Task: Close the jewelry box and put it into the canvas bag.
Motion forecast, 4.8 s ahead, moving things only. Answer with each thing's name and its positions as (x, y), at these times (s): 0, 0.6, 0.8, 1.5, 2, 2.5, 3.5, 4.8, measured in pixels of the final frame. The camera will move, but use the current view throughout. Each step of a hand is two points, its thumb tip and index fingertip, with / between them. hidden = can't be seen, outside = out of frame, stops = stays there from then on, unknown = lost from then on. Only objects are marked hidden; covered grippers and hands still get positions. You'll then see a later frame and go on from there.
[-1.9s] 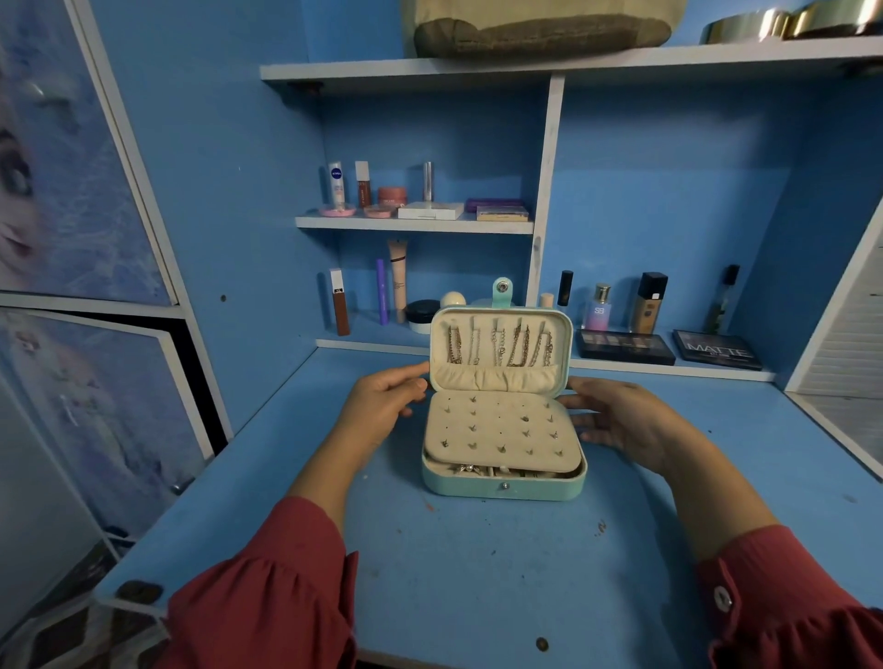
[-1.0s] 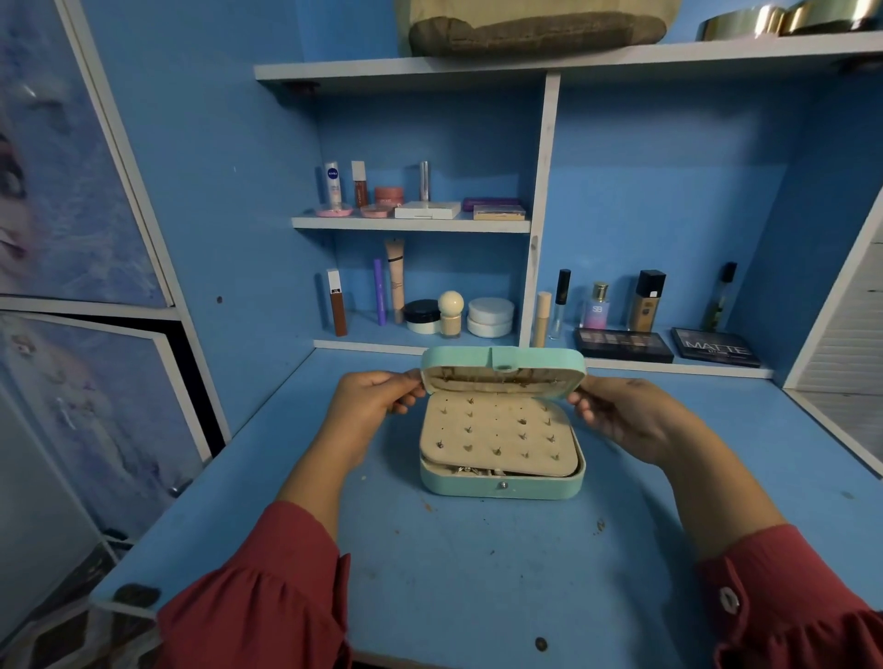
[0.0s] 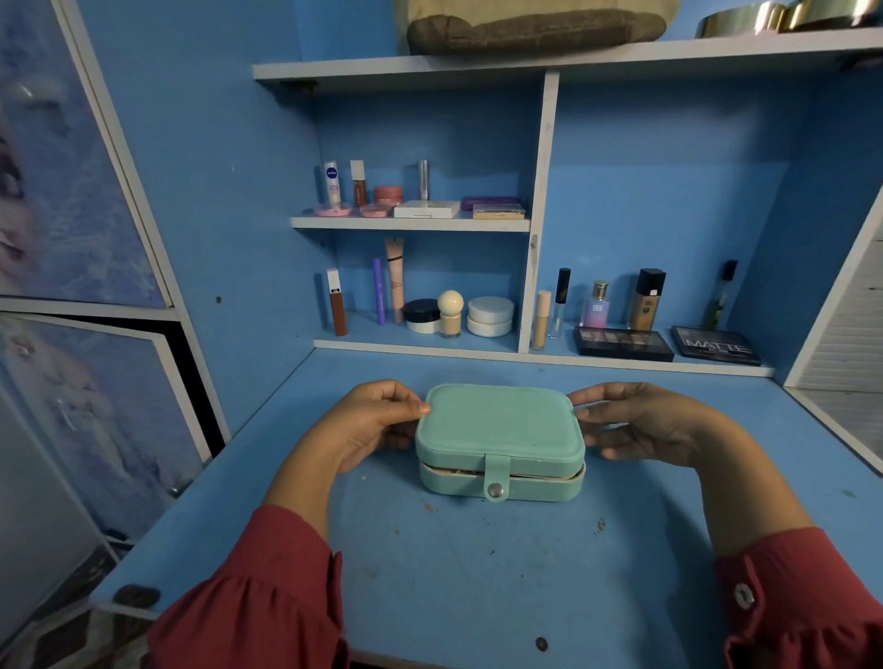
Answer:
mint green jewelry box: (501, 441) (491, 407) (493, 395) (495, 395) (486, 396) (487, 394) (490, 396) (597, 384)
left hand: (429, 410)/(424, 406) (438, 381)/(436, 365) (460, 398)/(437, 356) (459, 428)/(441, 361) (458, 428)/(453, 367) (480, 429)/(481, 367) (472, 426)/(473, 365) (581, 421)/(549, 358)
right hand: (574, 414)/(564, 409) (554, 386)/(553, 398) (538, 386)/(550, 366) (527, 434)/(537, 363) (491, 404)/(477, 380) (489, 427)/(483, 374) (507, 395)/(517, 352) (656, 369)/(663, 369)

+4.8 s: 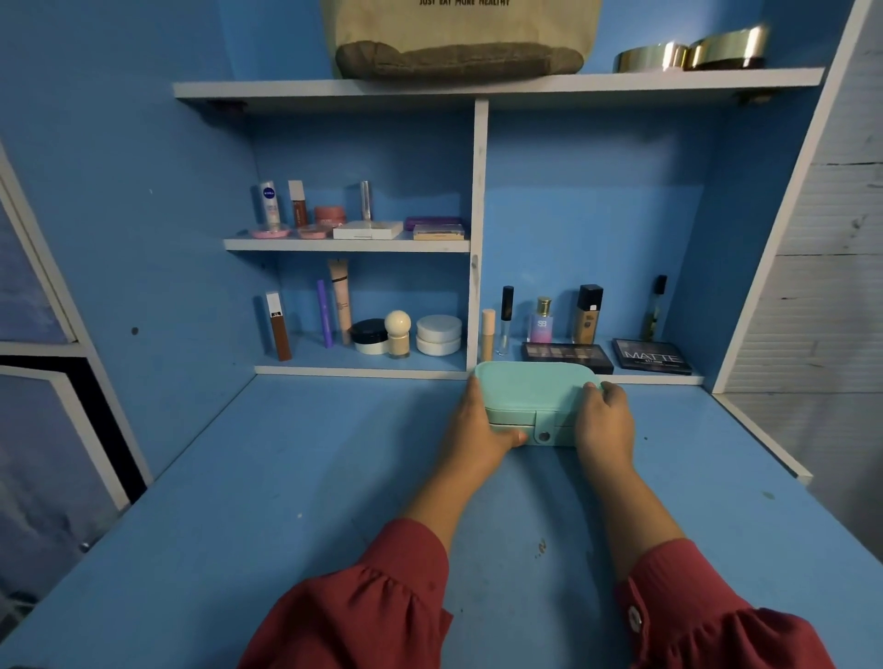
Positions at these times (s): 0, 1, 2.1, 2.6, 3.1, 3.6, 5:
mint green jewelry box: (535, 403) (547, 418) stops
beige canvas tote bag: (461, 36) outside outside outside (412, 258) (425, 400) (325, 414)
left hand: (525, 438)/(494, 376) (382, 32)/(351, 31) outside (268, 72)/(227, 26) (260, 348)/(241, 299) (284, 442)/(291, 398) (368, 278)/(371, 299)
right hand: (594, 384)/(602, 382) (562, 12)/(562, 21) outside (510, 56)/outside (588, 309)/(535, 334) (587, 394)/(541, 457) (409, 444)/(440, 490)

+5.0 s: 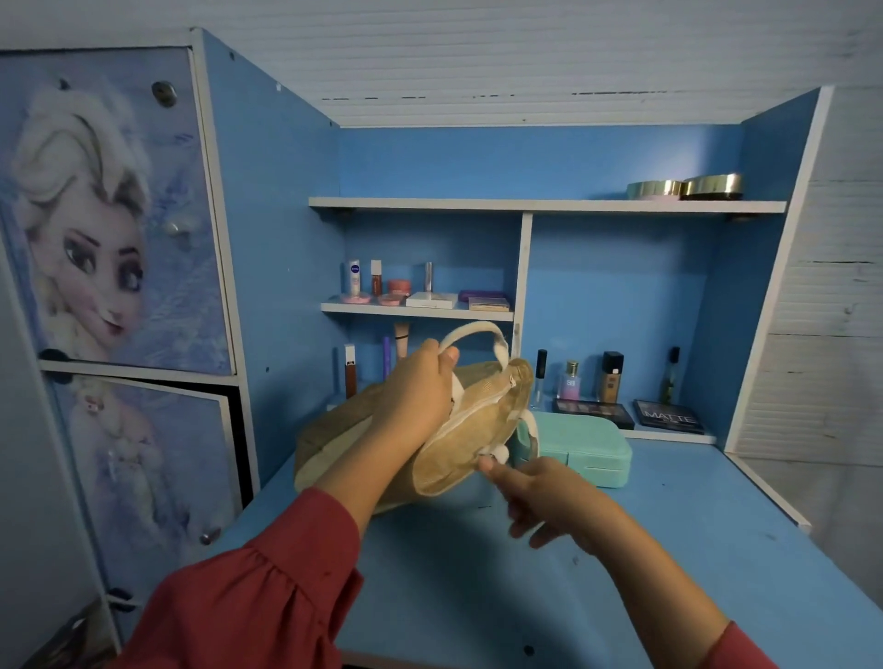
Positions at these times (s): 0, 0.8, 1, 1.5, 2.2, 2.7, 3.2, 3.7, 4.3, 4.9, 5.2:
beige canvas tote bag: (421, 435) (433, 439) (433, 439) (438, 433) (438, 429) (434, 419) (435, 419) (423, 417) (434, 430) stops
left hand: (454, 341)/(451, 355) (455, 413)/(440, 415) (453, 407)/(435, 419) (442, 389)/(433, 404) (443, 386)/(431, 404) (426, 373)/(413, 395) (411, 352)/(414, 375) (385, 308)/(389, 323) (427, 354)/(418, 362) (428, 357)/(420, 370) (431, 358)/(423, 369)
right hand: (479, 461)/(499, 501) (529, 417)/(524, 411) (537, 405)/(533, 401) (511, 393)/(522, 410) (425, 439)/(417, 439) (374, 470)/(371, 476) (415, 473)/(415, 464) (424, 475)/(413, 456) (561, 417)/(565, 419) (605, 426)/(623, 458) (578, 423)/(581, 444)

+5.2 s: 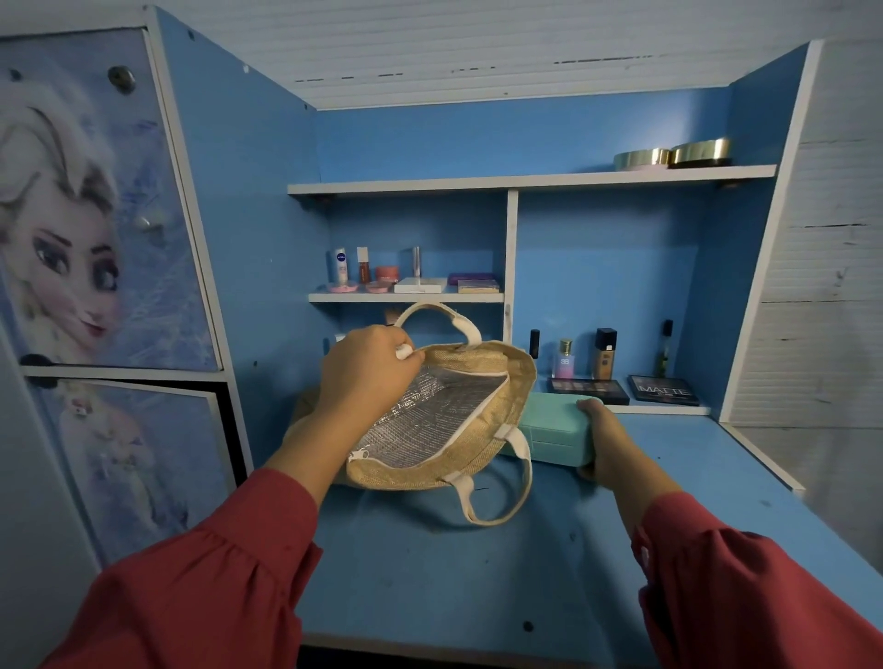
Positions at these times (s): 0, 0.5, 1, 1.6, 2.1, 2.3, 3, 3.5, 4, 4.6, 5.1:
mint green jewelry box: (560, 428) (581, 403) (540, 379) (416, 403) (414, 417) (417, 407) (414, 424) (435, 416) stops
beige canvas tote bag: (428, 414) (424, 411) (415, 405) (430, 406) (434, 403) (435, 405) (434, 419) (433, 421) (441, 426) (438, 428) (434, 428)
left hand: (419, 343)/(411, 354) (417, 342)/(410, 356) (409, 329)/(402, 338) (416, 322)/(414, 331) (403, 295)/(399, 305) (414, 307)/(411, 316) (415, 333)/(416, 340) (417, 338)/(416, 348) (438, 353)/(432, 358) (405, 403)/(420, 350) (375, 428)/(390, 396)
right hand: (572, 401)/(576, 421) (607, 378)/(628, 411) (580, 354)/(595, 376) (420, 365)/(446, 391) (430, 390)/(455, 416) (427, 380)/(442, 401) (429, 435)/(442, 433) (502, 451)/(484, 438) (382, 467)/(371, 445) (368, 448)/(369, 449) (378, 441)/(371, 442)

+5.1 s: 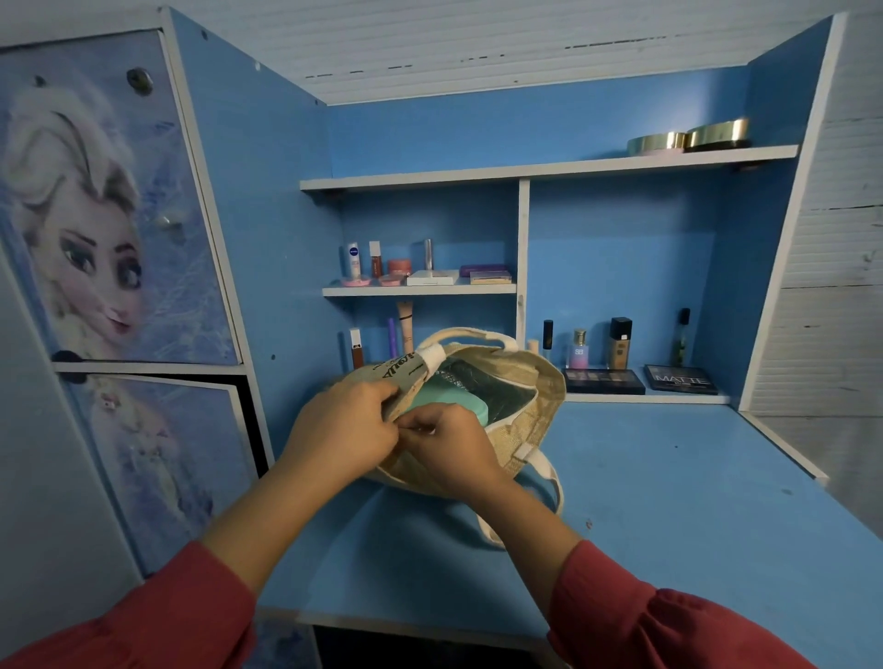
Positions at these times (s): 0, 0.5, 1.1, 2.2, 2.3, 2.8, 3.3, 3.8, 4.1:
beige canvas tote bag: (448, 418) (449, 420) (449, 423) (443, 417) (444, 416) (446, 416) (447, 420) (436, 425) (461, 444)
left hand: (391, 418)/(405, 387) (390, 419)/(400, 390) (382, 427)/(399, 396) (362, 427)/(399, 416) (359, 427)/(394, 420) (361, 427)/(399, 416) (365, 427)/(404, 417) (469, 447)/(463, 454) (495, 370)/(456, 410)
right hand: (394, 431)/(387, 432) (403, 422)/(397, 428) (397, 434)/(393, 446) (515, 405)/(512, 413) (518, 403)/(516, 412) (549, 400)/(542, 408) (569, 398)/(561, 397) (536, 381)/(531, 428) (553, 417)/(551, 427)

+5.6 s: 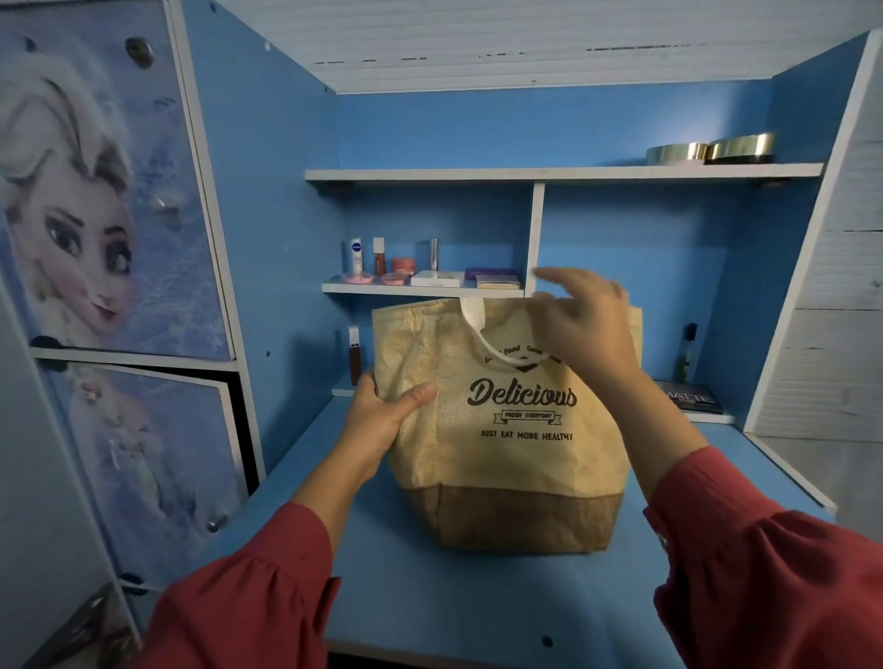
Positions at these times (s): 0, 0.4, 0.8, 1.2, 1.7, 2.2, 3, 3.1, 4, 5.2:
beige canvas tote bag: (506, 421) (509, 410) (513, 395) (513, 395) (516, 396) (525, 391) (530, 385) (531, 385) (522, 376) (530, 375)
left hand: (437, 387)/(403, 371) (427, 373)/(399, 363) (416, 363)/(403, 354) (477, 413)/(406, 374) (453, 431)/(408, 396) (460, 448)/(417, 400) (447, 434)/(443, 413) (447, 435)/(442, 412) (436, 331)/(405, 326) (483, 394)/(437, 376)
right hand: (541, 291)/(533, 270) (626, 346)/(622, 358) (636, 357)/(627, 355) (574, 416)/(606, 390) (605, 409)/(614, 404) (627, 395)/(625, 399) (631, 395)/(628, 383) (628, 392)/(627, 386) (642, 324)/(631, 321) (618, 399)/(620, 393)

